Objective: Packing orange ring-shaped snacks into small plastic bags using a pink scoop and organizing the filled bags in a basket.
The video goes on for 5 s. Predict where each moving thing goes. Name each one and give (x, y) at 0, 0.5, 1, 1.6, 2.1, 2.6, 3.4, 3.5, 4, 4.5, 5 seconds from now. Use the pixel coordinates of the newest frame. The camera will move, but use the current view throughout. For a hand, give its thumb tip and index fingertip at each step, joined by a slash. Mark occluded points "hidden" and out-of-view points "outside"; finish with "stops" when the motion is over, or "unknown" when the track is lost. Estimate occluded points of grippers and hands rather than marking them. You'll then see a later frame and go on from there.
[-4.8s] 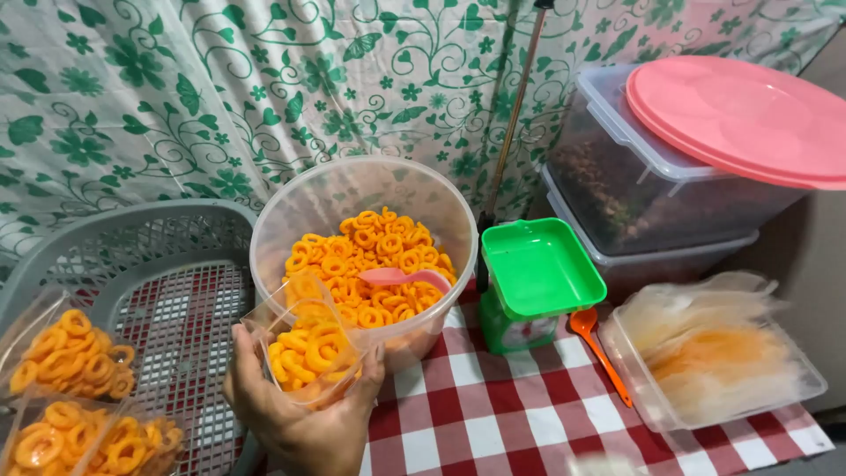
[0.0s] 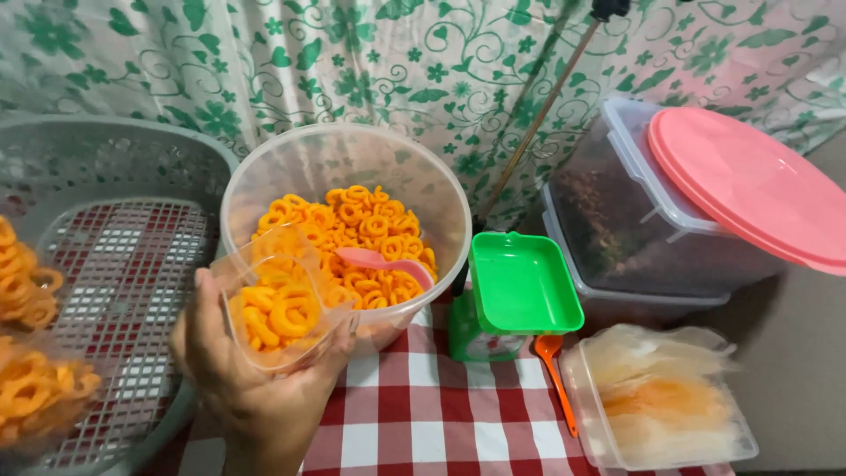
clear plastic bag of orange snack rings: (280, 307) (275, 312) (327, 364) (453, 337) (589, 196) (563, 230) (552, 232) (553, 233) (561, 238) stops
left hand: (348, 320)/(197, 288) (353, 323)/(200, 288) (404, 392)/(271, 321) (541, 399)/(441, 280) (676, 248)/(607, 127) (607, 251)/(545, 156) (593, 257)/(525, 155) (594, 258)/(524, 154) (609, 247)/(523, 162) (584, 214)/(513, 162) (587, 246)/(518, 172)

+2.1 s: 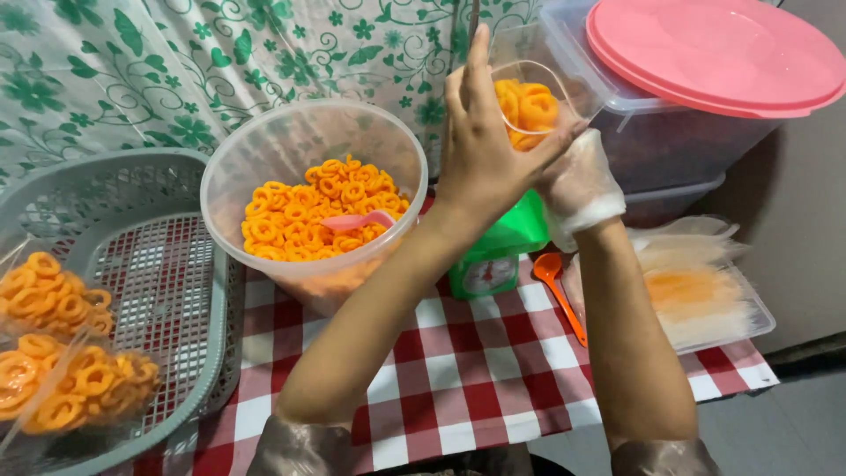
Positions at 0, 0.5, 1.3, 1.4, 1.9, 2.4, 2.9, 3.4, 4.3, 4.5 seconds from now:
clear plastic bag of orange snack rings: (526, 111) (503, 150) (498, 156) (498, 156) (498, 157) (497, 166) (498, 160) (490, 159) (379, 308) (389, 305)
left hand: (576, 132)/(476, 33) (536, 156)/(460, 82) (525, 166)/(442, 86) (524, 166)/(441, 85) (518, 149)/(442, 93) (474, 121)/(435, 96) (510, 156)/(445, 105) (502, 186)/(466, 101) (403, 331)/(404, 261) (407, 331)/(409, 266)
right hand: (510, 370)/(515, 323) (486, 250)/(492, 187) (503, 175)/(546, 108) (512, 171)/(556, 106) (523, 173)/(563, 111) (538, 172)/(574, 111) (516, 171)/(550, 119) (506, 188)/(514, 119) (387, 326)/(405, 295) (393, 325)/(403, 293)

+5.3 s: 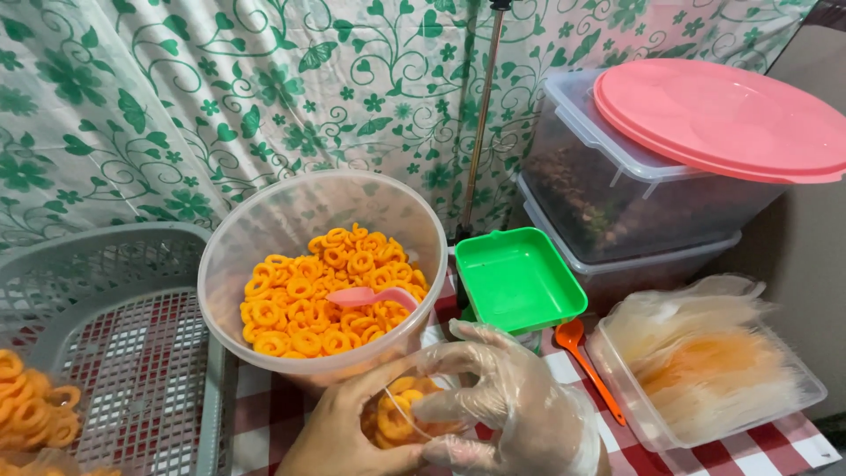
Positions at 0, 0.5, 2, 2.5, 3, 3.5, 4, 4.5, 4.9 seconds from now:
clear plastic bag of orange snack rings: (403, 416) (393, 410) (388, 408) (390, 409) (395, 405) (395, 409) (389, 414) (390, 404) (393, 402)
left hand: (433, 449)/(424, 355) (429, 439)/(421, 355) (430, 417)/(415, 362) (425, 423)/(413, 366) (427, 423)/(417, 356) (427, 429)/(420, 357) (433, 430)/(428, 376) (429, 410)/(418, 362) (430, 403)/(421, 363)
right hand: (426, 453)/(420, 413) (416, 443)/(411, 391) (414, 410)/(424, 385) (426, 408)/(434, 393) (425, 411)/(433, 387) (420, 422)/(418, 393) (415, 435)/(416, 412) (430, 392)/(422, 372) (437, 392)/(428, 373)

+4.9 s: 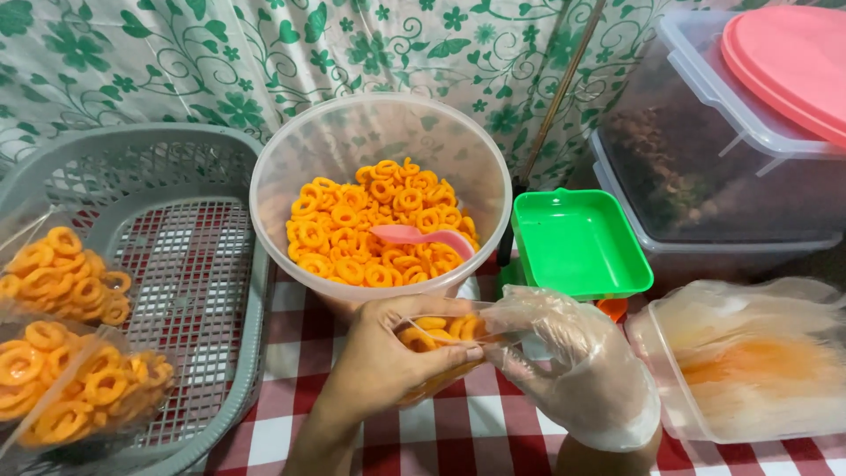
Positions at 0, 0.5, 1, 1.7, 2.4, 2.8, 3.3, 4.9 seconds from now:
clear plastic bag of orange snack rings: (439, 346) (445, 354) (445, 355) (459, 366) (454, 376) (452, 370) (458, 353) (451, 374)
left hand: (479, 355)/(473, 313) (481, 361)/(479, 313) (471, 349)/(476, 321) (469, 370)/(485, 332) (472, 374)/(493, 354) (467, 354)/(473, 330) (460, 330)/(460, 310) (477, 354)/(481, 326)
right hand: (490, 345)/(484, 325) (495, 348)/(504, 326) (493, 350)/(494, 327) (487, 367)/(485, 334) (487, 372)/(472, 350) (490, 367)/(507, 323) (507, 349)/(522, 289) (555, 351)/(537, 324)

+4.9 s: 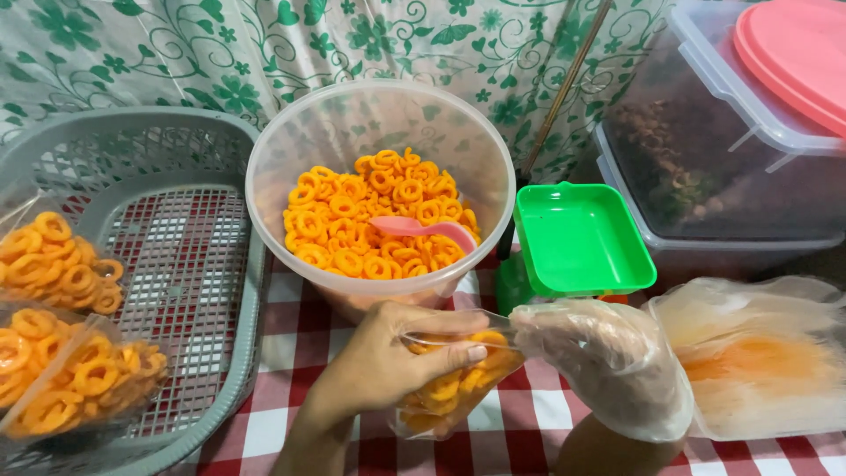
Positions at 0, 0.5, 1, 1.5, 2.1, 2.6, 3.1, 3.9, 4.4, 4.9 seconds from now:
clear plastic bag of orange snack rings: (452, 370) (451, 363) (450, 361) (445, 366) (436, 371) (435, 376) (427, 379) (429, 376) (435, 370) (435, 371)
left hand: (480, 351)/(484, 322) (483, 343)/(484, 311) (484, 355)/(485, 316) (482, 361)/(480, 312) (481, 361)/(483, 317) (477, 361)/(478, 325) (480, 355)/(476, 320) (478, 348)/(475, 317) (473, 340)/(469, 307) (474, 345)/(469, 312)
right hand: (558, 349)/(540, 321) (515, 328)/(516, 301) (530, 329)/(522, 307) (507, 335)/(506, 310) (511, 334)/(519, 313) (499, 348)/(506, 336) (506, 334)/(509, 310) (493, 332)/(503, 310) (493, 331)/(493, 298) (491, 313)/(511, 337)

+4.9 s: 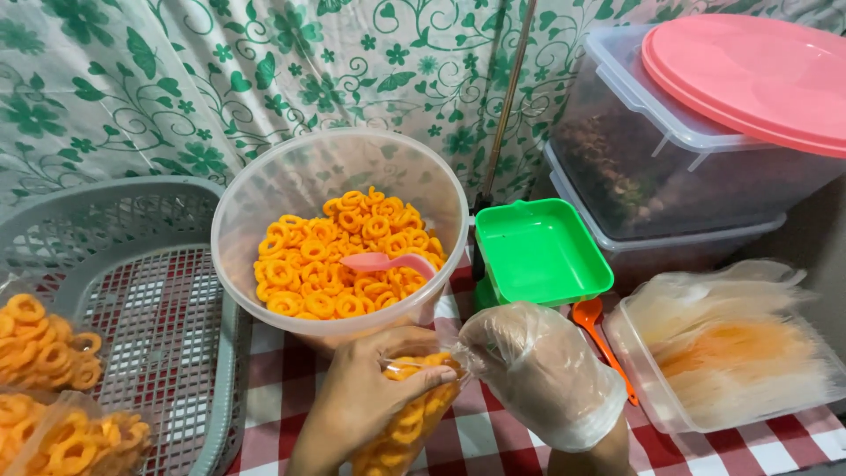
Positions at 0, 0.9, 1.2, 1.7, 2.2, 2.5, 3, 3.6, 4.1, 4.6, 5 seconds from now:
clear plastic bag of orange snack rings: (410, 407) (407, 404) (410, 396) (412, 397) (418, 399) (415, 402) (419, 402) (423, 398) (425, 394) (421, 394) (415, 391)
left hand: (446, 375)/(439, 343) (453, 380)/(444, 351) (443, 381)/(444, 342) (442, 383)/(454, 338) (434, 381)/(449, 339) (436, 373)/(446, 338) (449, 373)/(452, 350) (446, 369)/(448, 349) (446, 368)/(449, 349) (435, 368)/(436, 344) (428, 362)/(428, 343)
right hand: (457, 341)/(480, 362) (453, 360)/(453, 351) (437, 377)/(434, 365) (428, 389)/(437, 379) (422, 406)/(432, 385) (427, 384)/(434, 363) (442, 386)/(449, 366) (458, 358)/(458, 365) (459, 354)/(457, 358) (455, 361)/(459, 340) (454, 357)/(456, 342)

